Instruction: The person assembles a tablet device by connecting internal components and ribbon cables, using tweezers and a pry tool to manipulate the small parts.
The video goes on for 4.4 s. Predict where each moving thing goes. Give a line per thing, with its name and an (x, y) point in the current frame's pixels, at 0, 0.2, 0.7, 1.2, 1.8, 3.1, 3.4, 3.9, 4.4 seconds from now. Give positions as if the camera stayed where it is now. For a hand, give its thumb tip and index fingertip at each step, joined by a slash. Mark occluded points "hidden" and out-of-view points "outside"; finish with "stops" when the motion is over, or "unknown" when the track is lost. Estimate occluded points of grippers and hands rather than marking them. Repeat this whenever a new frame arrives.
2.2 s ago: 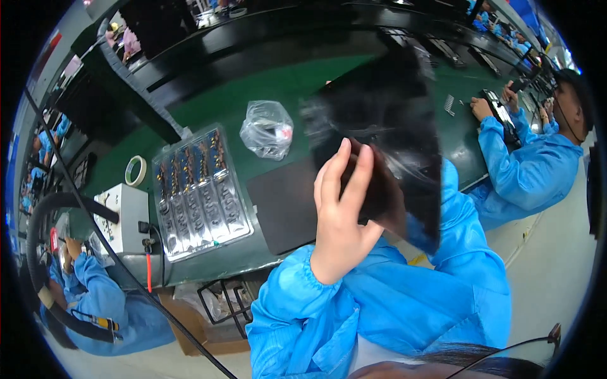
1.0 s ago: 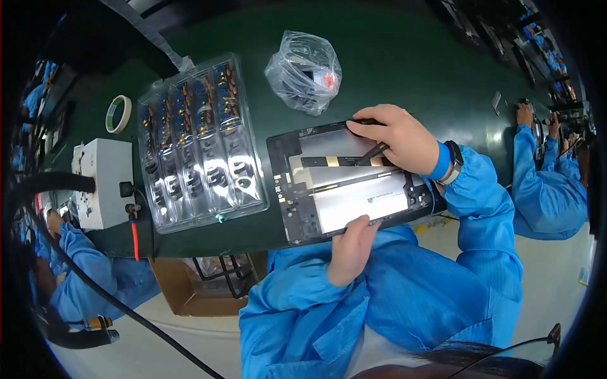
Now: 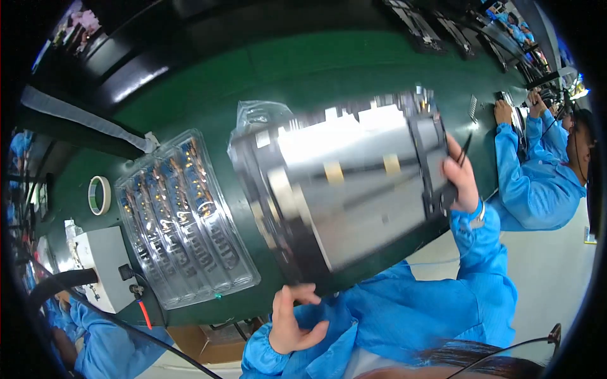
black tablet assembly with silver panel: (343, 185) (295, 44) (238, 50) (178, 44) stops
black tweezers: (464, 153) (406, 37) (309, 26) (358, 112) (337, 123) (332, 146) (332, 144) (330, 147) (327, 149)
left hand: (326, 319)/(301, 287) (339, 286)/(346, 265) (357, 281)/(375, 261) (358, 284)/(381, 267) (354, 288)/(381, 272) (354, 296)/(375, 285) stops
right hand: (444, 161)/(432, 128) (387, 47)/(378, 40) (290, 38)/(290, 40) (346, 124)/(340, 110) (342, 143)/(333, 121) (330, 162)/(324, 133) (332, 160)/(324, 133) (328, 162)/(321, 135) (325, 163)/(316, 137)

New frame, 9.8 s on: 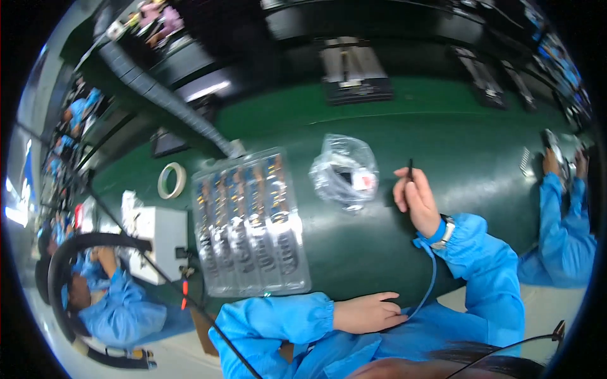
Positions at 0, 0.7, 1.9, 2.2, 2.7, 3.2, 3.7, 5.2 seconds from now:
black tablet assembly with silver panel: (479, 76) (479, 76) (461, 65) (465, 80) (439, 170) (423, 191) (395, 255) (387, 255)
black tweezers: (411, 173) (405, 180) hidden hidden (446, 239) (471, 229) (498, 218) (374, 167)
left hand: (385, 324)/(405, 315) (381, 323)/(400, 317) (388, 313)/(413, 294) (391, 309)/(414, 289) (378, 283)/(363, 246) (397, 270)/(384, 237) (379, 276)/(373, 239) (371, 225)/(354, 199)
right hand: (408, 183)/(396, 172) (395, 188)/(396, 186) (464, 76)/(465, 82) (455, 102)/(456, 103) (429, 241)/(416, 242) (440, 130)/(449, 131) (481, 206)/(464, 208) (356, 181)/(353, 173)

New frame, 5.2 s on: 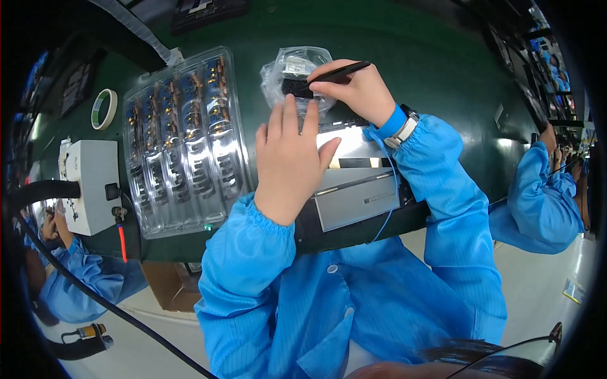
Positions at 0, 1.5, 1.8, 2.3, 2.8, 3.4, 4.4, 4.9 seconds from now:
black tweezers: (339, 73) hidden (131, 315) (177, 292) (390, 106) (387, 117) (386, 114) (436, 155)
left hand: (332, 139)/(312, 107) (131, 295)/(125, 282) (132, 310)/(129, 303) (136, 301)/(121, 281) (340, 138)/(344, 117) (336, 151)/(343, 125) (331, 145)/(332, 121) (303, 246)/(277, 225)
right hand: (316, 88)/(312, 79) (133, 309)/(130, 298) (131, 321)/(132, 313) (168, 305)/(162, 297) (369, 117)/(368, 109) (366, 129)/(362, 118) (363, 123)/(359, 114) (426, 155)/(426, 154)

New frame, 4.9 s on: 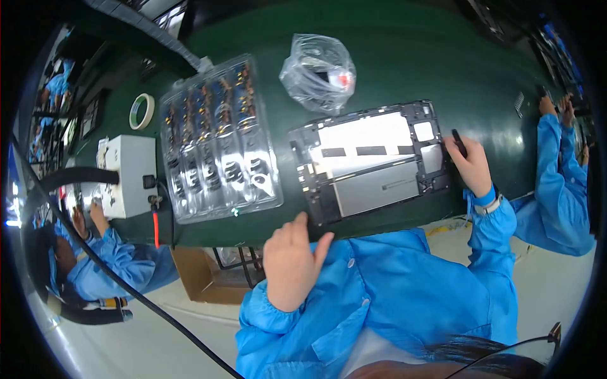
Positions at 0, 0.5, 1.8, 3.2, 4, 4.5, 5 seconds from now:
black tweezers: (459, 144) (487, 158) (423, 194) (389, 224) (396, 213) (423, 198) (428, 237)
thin black ribbon cable: hidden hidden (190, 195) hidden (345, 184) (366, 179) (363, 183)
left hand: (328, 234)/(303, 213) (158, 134)/(157, 127) (209, 178)/(208, 165) (200, 255)/(194, 253) (283, 203)/(273, 177) (349, 180)/(353, 157) (352, 183)/(346, 174)
right hand: (448, 144)/(449, 144) (472, 147)/(466, 138) (388, 205)/(367, 195) (371, 218)/(358, 203) (361, 216)/(346, 205) (374, 194)/(370, 168) (368, 201)/(372, 186)

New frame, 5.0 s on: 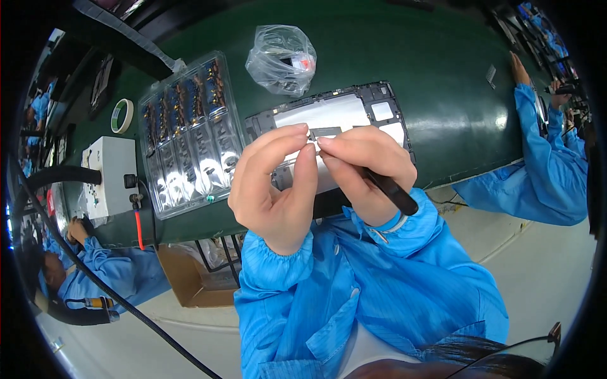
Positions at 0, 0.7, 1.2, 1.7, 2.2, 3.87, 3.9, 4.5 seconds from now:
black tablet assembly with silver panel: (328, 140) (328, 140) (328, 140) (327, 154) (325, 147) (334, 143) stops
black tweezers: (389, 189) (441, 163) (446, 110) (339, 130) (343, 137) (408, 103) (408, 104) (400, 101)
thin black ribbon cable: (315, 142) (380, 165) (410, 103) (364, 99) (328, 99) (375, 96) stops
left hand: (306, 147)/(296, 134) (190, 203)/(188, 197) (210, 217)/(207, 202) (294, 103)/(306, 83) (296, 109)/(296, 66) (309, 128)/(322, 112) (311, 128)/(323, 113) (316, 125)/(328, 112)
right hand: (324, 162)/(321, 140) (393, 149)/(381, 142) (410, 97)/(401, 86) (350, 110)/(330, 95) (351, 116)/(330, 100) (388, 104)/(386, 87) stops

